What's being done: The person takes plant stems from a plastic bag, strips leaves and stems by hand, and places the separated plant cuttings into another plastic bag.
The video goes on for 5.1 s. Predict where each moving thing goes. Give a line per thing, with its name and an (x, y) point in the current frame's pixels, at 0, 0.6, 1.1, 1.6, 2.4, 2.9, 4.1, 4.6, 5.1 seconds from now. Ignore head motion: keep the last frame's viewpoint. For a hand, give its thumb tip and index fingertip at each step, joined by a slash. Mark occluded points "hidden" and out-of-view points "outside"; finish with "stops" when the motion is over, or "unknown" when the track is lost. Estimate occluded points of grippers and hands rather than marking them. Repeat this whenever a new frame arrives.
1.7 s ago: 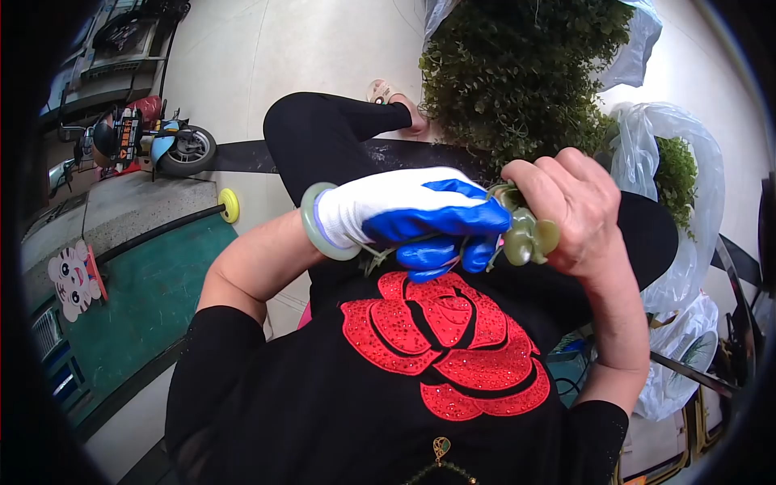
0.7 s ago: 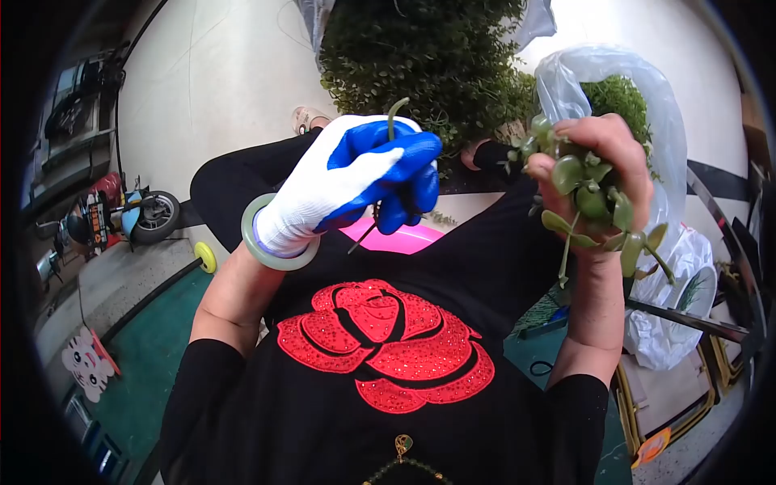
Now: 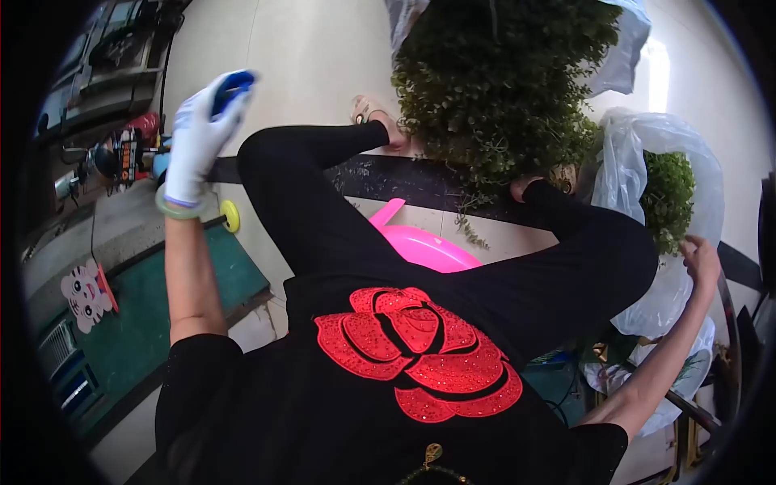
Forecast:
leafy green plant sprig: hidden hidden (504, 120) (533, 212) (446, 264) (435, 258) (466, 215) (450, 225) (391, 242)
left hand: (249, 94)/(253, 80) (256, 232)/(251, 240) (323, 216)/(345, 178) (441, 197)/(439, 158) (409, 232)/(434, 193) (431, 233)/(442, 203) (404, 210)/(415, 184) (407, 224)/(416, 196) (365, 247)/(376, 227)
right hand: (683, 241)/(690, 233) (484, 160)/(492, 153) (600, 163)/(590, 168) (440, 223)/(448, 204) (531, 358)/(613, 212) (463, 264)/(464, 224) (457, 217)/(456, 210) (445, 226)/(446, 219) (492, 319)/(521, 141)

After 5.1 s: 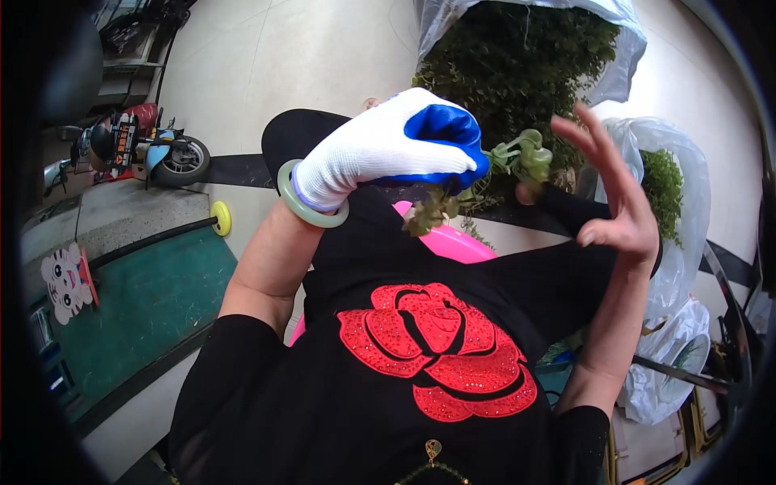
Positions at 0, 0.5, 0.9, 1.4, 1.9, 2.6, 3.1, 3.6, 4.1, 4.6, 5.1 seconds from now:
leafy green plant sprig: (491, 172) (514, 190) (520, 205) (525, 231) (510, 169) (518, 169) (504, 177) (513, 199) (546, 191) (516, 194) (367, 229)
left hand: (471, 173)/(470, 164) (478, 194)/(479, 185) (482, 217)/(487, 194) (473, 232)/(465, 232) (480, 95)/(514, 90) (484, 169)/(493, 174) (478, 158)/(488, 161) (491, 175)/(494, 173) (489, 176)/(504, 140) (484, 194)/(479, 182) (425, 186)/(417, 183)
right hand: (573, 247)/(576, 109) (520, 185)/(514, 173) (514, 201)/(515, 193) (535, 230)/(545, 228) (485, 206)/(485, 161) (504, 199)/(501, 179) (501, 237)/(474, 196) (521, 206)/(518, 182) (544, 159)/(542, 168) (514, 190)/(508, 156) (637, 205)/(633, 212)

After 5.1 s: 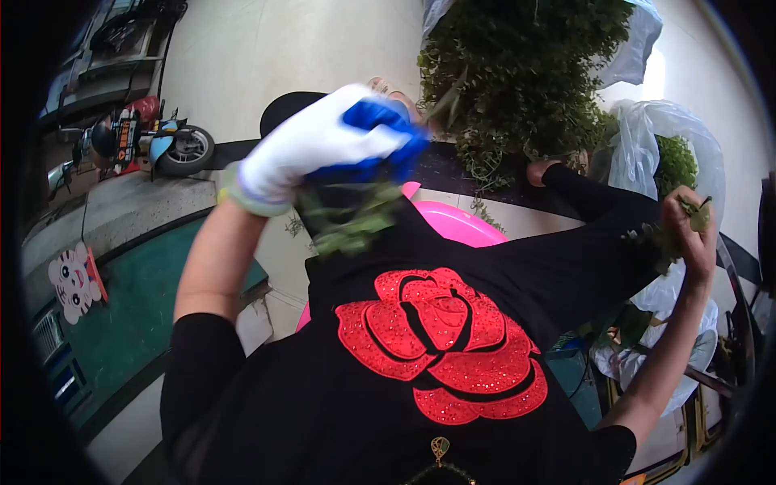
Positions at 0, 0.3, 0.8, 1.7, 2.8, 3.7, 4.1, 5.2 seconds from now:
leafy green plant sprig: (364, 218) (529, 182) (600, 221) hidden hidden hidden hidden hidden
leafy green plant sprig: hidden hidden hidden hidden (618, 136) (524, 161) (487, 188) (502, 129)
left hand: (426, 171)/(419, 167) (521, 144)/(501, 140) (418, 10)/(428, 21) (279, 181)/(288, 187) (545, 170)/(568, 93) (489, 206)/(488, 225) (484, 207)/(486, 213) (479, 181)/(475, 171)
right hand: (655, 195)/(651, 202) (508, 199)/(507, 183) (590, 251)/(582, 233) (691, 240)/(699, 231) (663, 135)/(614, 87) (677, 234)/(724, 178) (529, 158)/(528, 131) (546, 264)/(661, 63)

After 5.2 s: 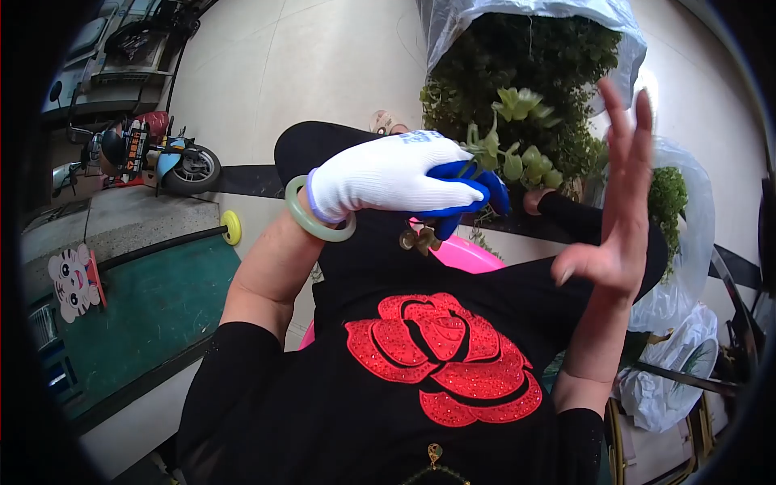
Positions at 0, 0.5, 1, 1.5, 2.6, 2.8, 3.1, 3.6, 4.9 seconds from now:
leafy green plant sprig: (497, 158) (485, 250) (509, 200) (505, 174) (484, 209) (500, 197) (488, 178) (526, 187) (493, 170)
left hand: (478, 203)/(474, 195) (434, 260)/(433, 248) (467, 106)/(513, 106) (447, 105)/(484, 65) (502, 136)/(517, 127) (494, 112)/(525, 109) (411, 45)/(484, 68) (509, 187)/(485, 177) (483, 121)/(493, 119)
right hand: (537, 268)/(628, 88) (572, 242)/(569, 238) (563, 177)/(562, 160) (614, 150)/(597, 145) (493, 167)/(477, 156) (479, 188)/(475, 177) (506, 156)/(502, 159) (516, 149)/(523, 155) (478, 167)/(482, 174)

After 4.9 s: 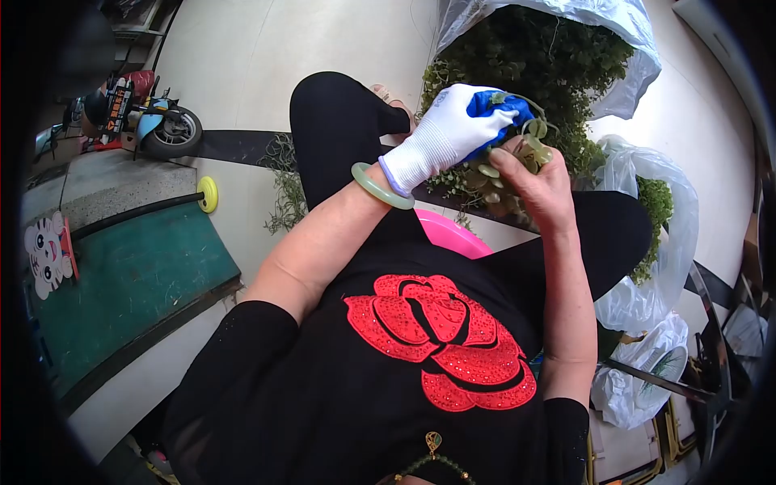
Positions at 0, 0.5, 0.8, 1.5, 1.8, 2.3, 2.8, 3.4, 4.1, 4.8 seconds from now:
leafy green plant sprig: (512, 158) (525, 139) (525, 197) (521, 194) (542, 171) (543, 202) (384, 163) (558, 162) hidden hidden
left hand: (510, 109)/(517, 108) (461, 90)/(500, 96) (455, 93)/(478, 104) (520, 136)/(521, 166) (498, 169)/(497, 150) (519, 192)/(520, 216) (433, 107)/(439, 146) (488, 84)/(514, 84) outside (265, 208)/(264, 217)
right hand: (500, 153)/(499, 161) (525, 166)/(515, 185) (540, 215)/(542, 223) (510, 220)/(531, 162) (549, 183)/(542, 164) (572, 181)/(572, 149) (646, 189)/(643, 183) (521, 164)/(517, 173) (647, 264)/(664, 252) (490, 185)/(480, 151)

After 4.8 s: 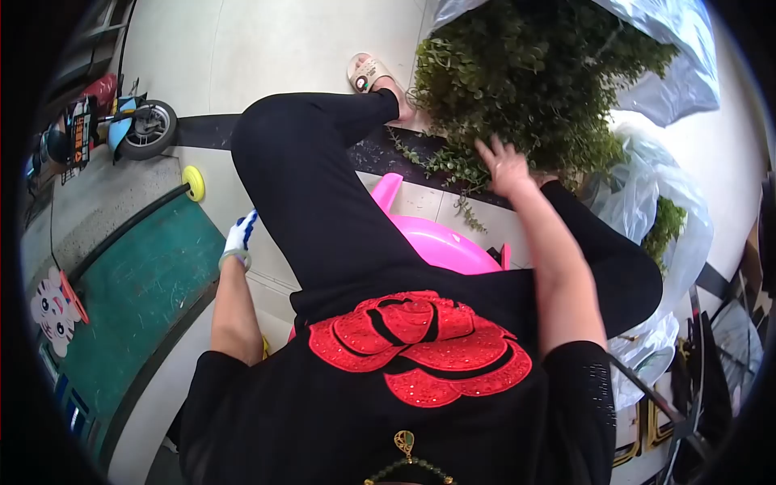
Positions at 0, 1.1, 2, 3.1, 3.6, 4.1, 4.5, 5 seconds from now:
leafy green plant sprig: hidden (593, 240) (600, 302) (546, 340) (553, 305) (377, 322) (539, 313) (545, 290)
left hand: (250, 213)/(252, 218) (570, 234)/(591, 212) (505, 171)/(516, 134) (545, 346)/(565, 314) (532, 309)/(549, 279) (470, 254)/(464, 258) (585, 278)/(599, 230) (537, 262)/(517, 246)
right hand: (496, 181)/(486, 141) (608, 287)/(592, 275) (663, 314)/(650, 304) (694, 379)/(716, 307) (592, 312)/(585, 300) (683, 310)/(660, 308) (549, 331)/(589, 299) (564, 305)/(555, 298)

